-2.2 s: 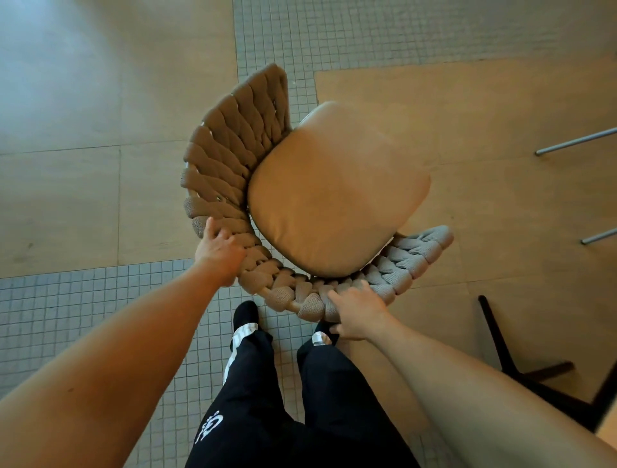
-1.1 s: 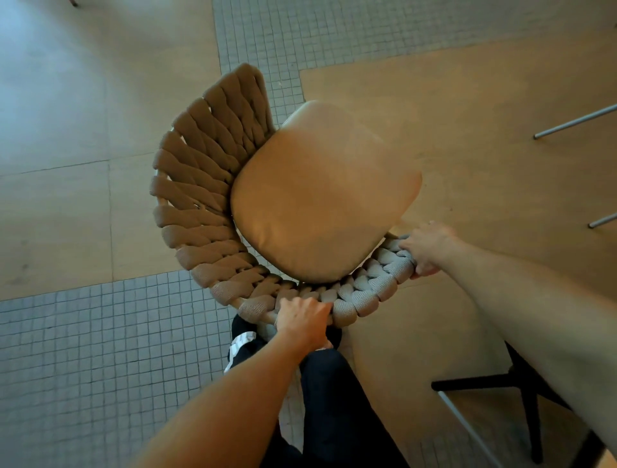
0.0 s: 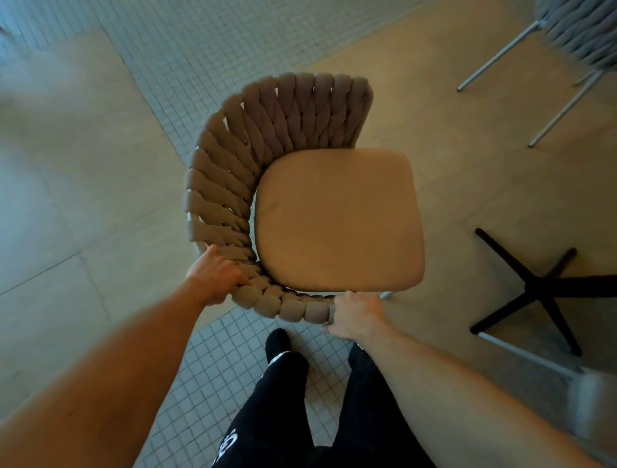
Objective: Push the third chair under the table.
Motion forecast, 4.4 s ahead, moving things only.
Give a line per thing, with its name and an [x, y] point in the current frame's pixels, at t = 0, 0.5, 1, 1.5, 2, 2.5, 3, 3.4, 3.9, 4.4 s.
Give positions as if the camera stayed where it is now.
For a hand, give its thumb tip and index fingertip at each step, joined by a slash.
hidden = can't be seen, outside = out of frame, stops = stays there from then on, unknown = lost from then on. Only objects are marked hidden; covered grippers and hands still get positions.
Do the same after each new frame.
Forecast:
woven-back chair with tan cushion: [310, 207] [302, 209] [305, 207] [308, 205] [308, 205] [308, 205] [308, 205] [308, 205] [302, 206] [325, 214]
left hand: [229, 281]/[247, 281] [202, 266]/[216, 256] [201, 264]/[218, 228] [163, 245]/[167, 212] [93, 208]/[107, 182] [117, 158]/[141, 127] [148, 132]/[184, 114] [163, 105]/[206, 99] [196, 125]/[229, 138] [243, 124]/[248, 132]
right hand: [320, 325]/[342, 310] [279, 322]/[307, 307] [270, 309]/[299, 285] [205, 275]/[241, 246] [129, 250]/[188, 236] [139, 195]/[205, 202] [150, 176]/[207, 198] [154, 158]/[201, 188] [169, 190]/[203, 205] [206, 207]/[219, 209]

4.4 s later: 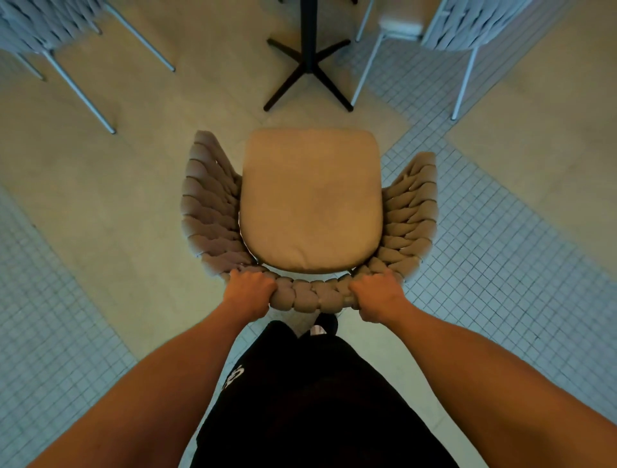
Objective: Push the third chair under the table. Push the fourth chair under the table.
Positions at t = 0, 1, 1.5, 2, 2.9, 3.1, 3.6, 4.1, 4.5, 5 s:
woven-back chair with tan cushion: [310, 217] [309, 132] [313, 113] [313, 116] [326, 99] [326, 99] [326, 99] [326, 99] hidden hidden
left hand: [261, 296]/[265, 291] [268, 164]/[277, 162] [269, 136]/[273, 133] [270, 139]/[280, 133] [187, 117]/[171, 109] [135, 117]/[120, 111] [48, 91]/[36, 86] [11, 37]/outside outside outside
right hand: [362, 305]/[358, 294] [353, 170]/[348, 164] [349, 143]/[345, 135] [350, 146]/[347, 136] [236, 113]/[238, 97] [185, 110]/[191, 93] [99, 83]/[106, 65] [61, 27]/[70, 15] outside outside

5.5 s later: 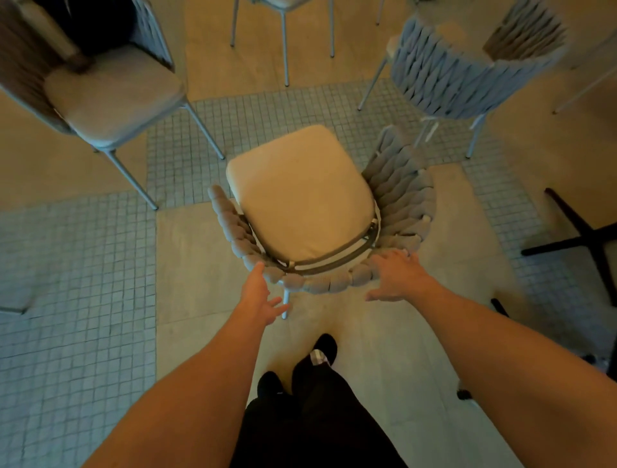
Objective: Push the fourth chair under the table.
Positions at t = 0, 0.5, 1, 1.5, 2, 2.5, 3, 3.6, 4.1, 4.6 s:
woven-back chair with tan cushion: [318, 207] [316, 211] [316, 211] [334, 221] [340, 215] [337, 214] [330, 213] [329, 215] [340, 218] [349, 220]
left hand: [266, 262]/[260, 279] [296, 265]/[298, 277] [285, 272]/[277, 272] [248, 236]/[235, 226] [247, 193]/[234, 171] [312, 271]/[291, 260] [356, 312]/[343, 286] [334, 296]/[342, 286] [283, 269]/[299, 268] [251, 209]/[253, 208]
right hand: [362, 297]/[371, 262] [402, 272]/[390, 241] [385, 277]/[388, 259] [329, 303]/[340, 295] [286, 279]/[304, 271] [365, 306]/[359, 281] [415, 278]/[408, 254] [416, 275]/[410, 251] [363, 304]/[378, 290] [290, 283]/[314, 287]

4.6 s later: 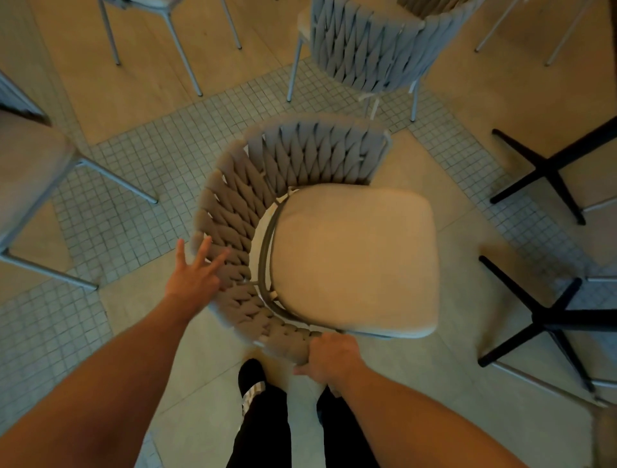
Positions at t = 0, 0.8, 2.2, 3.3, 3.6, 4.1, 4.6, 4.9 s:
woven-back chair with tan cushion: [326, 246] [325, 245] [311, 227] [311, 227] [311, 227] [310, 216] [319, 218] [337, 219]
left hand: [209, 288]/[211, 283] [191, 265]/[215, 231] [130, 218]/[144, 183] [167, 149]/[207, 131] [189, 148]/[231, 138] [213, 150]/[258, 159] [235, 147]/[247, 152] [259, 146]/[270, 154]
right hand: [291, 369]/[318, 354] [268, 350]/[297, 335] [164, 262]/[218, 242] [158, 195]/[214, 223] [173, 191]/[225, 223] [185, 194]/[220, 224] [204, 212]/[217, 221] [230, 215]/[241, 222]

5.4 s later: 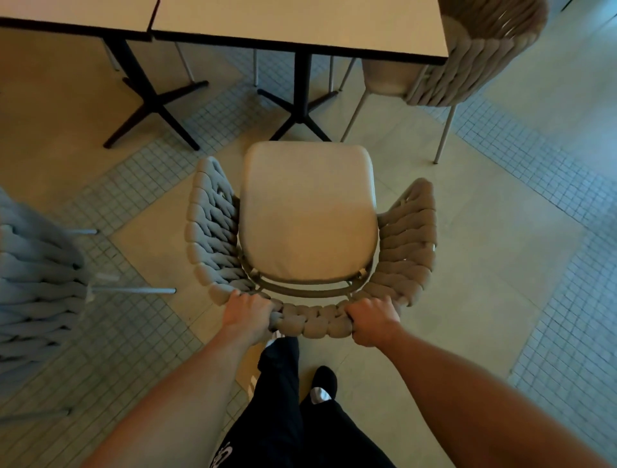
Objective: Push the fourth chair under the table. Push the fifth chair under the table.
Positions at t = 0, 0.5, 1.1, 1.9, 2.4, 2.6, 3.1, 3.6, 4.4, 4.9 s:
woven-back chair with tan cushion: [308, 232] [303, 181] [314, 142] [314, 145] [315, 134] [315, 134] [315, 134] [315, 134] hidden hidden
woven-back chair with tan cushion: [37, 290] [37, 290] [37, 290] [37, 290] [37, 290] [37, 290] [37, 290] [37, 290] [37, 290] outside
left hand: [270, 324]/[267, 312] [262, 250]/[266, 245] [277, 204]/[279, 199] [278, 210]/[280, 203] [275, 189]/[263, 177] [260, 188]/[245, 178] [188, 211]/[164, 206] [62, 247]/[29, 250] outside [25, 225]/[16, 246]
right hand: [358, 327]/[355, 317] [345, 259]/[342, 251] [354, 210]/[352, 202] [346, 222]/[348, 208] [319, 205]/[318, 186] [305, 198]/[303, 181] [242, 200]/[234, 176] [113, 218]/[99, 191] outside [3, 179]/outside

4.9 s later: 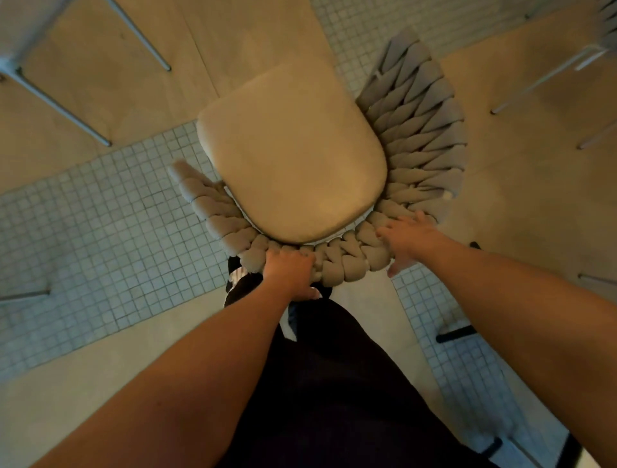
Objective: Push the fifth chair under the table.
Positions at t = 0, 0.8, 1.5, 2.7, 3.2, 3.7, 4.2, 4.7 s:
woven-back chair with tan cushion: [318, 164] [300, 159] [298, 142] [288, 145] [294, 156] [306, 154] [320, 152] [323, 152]
left hand: [318, 293]/[310, 263] [237, 256]/[249, 248] [178, 164]/[187, 165] [317, 253]/[310, 237] [276, 253]/[285, 249] [206, 206]/[212, 208] [189, 149]/[197, 145] [187, 144]/[217, 129]
right hand: [385, 277]/[377, 230] [318, 275]/[331, 251] [215, 226]/[246, 214] [410, 193]/[400, 160] [390, 228]/[398, 200] [315, 276]/[347, 256] [250, 256]/[295, 247] [245, 257]/[294, 239]

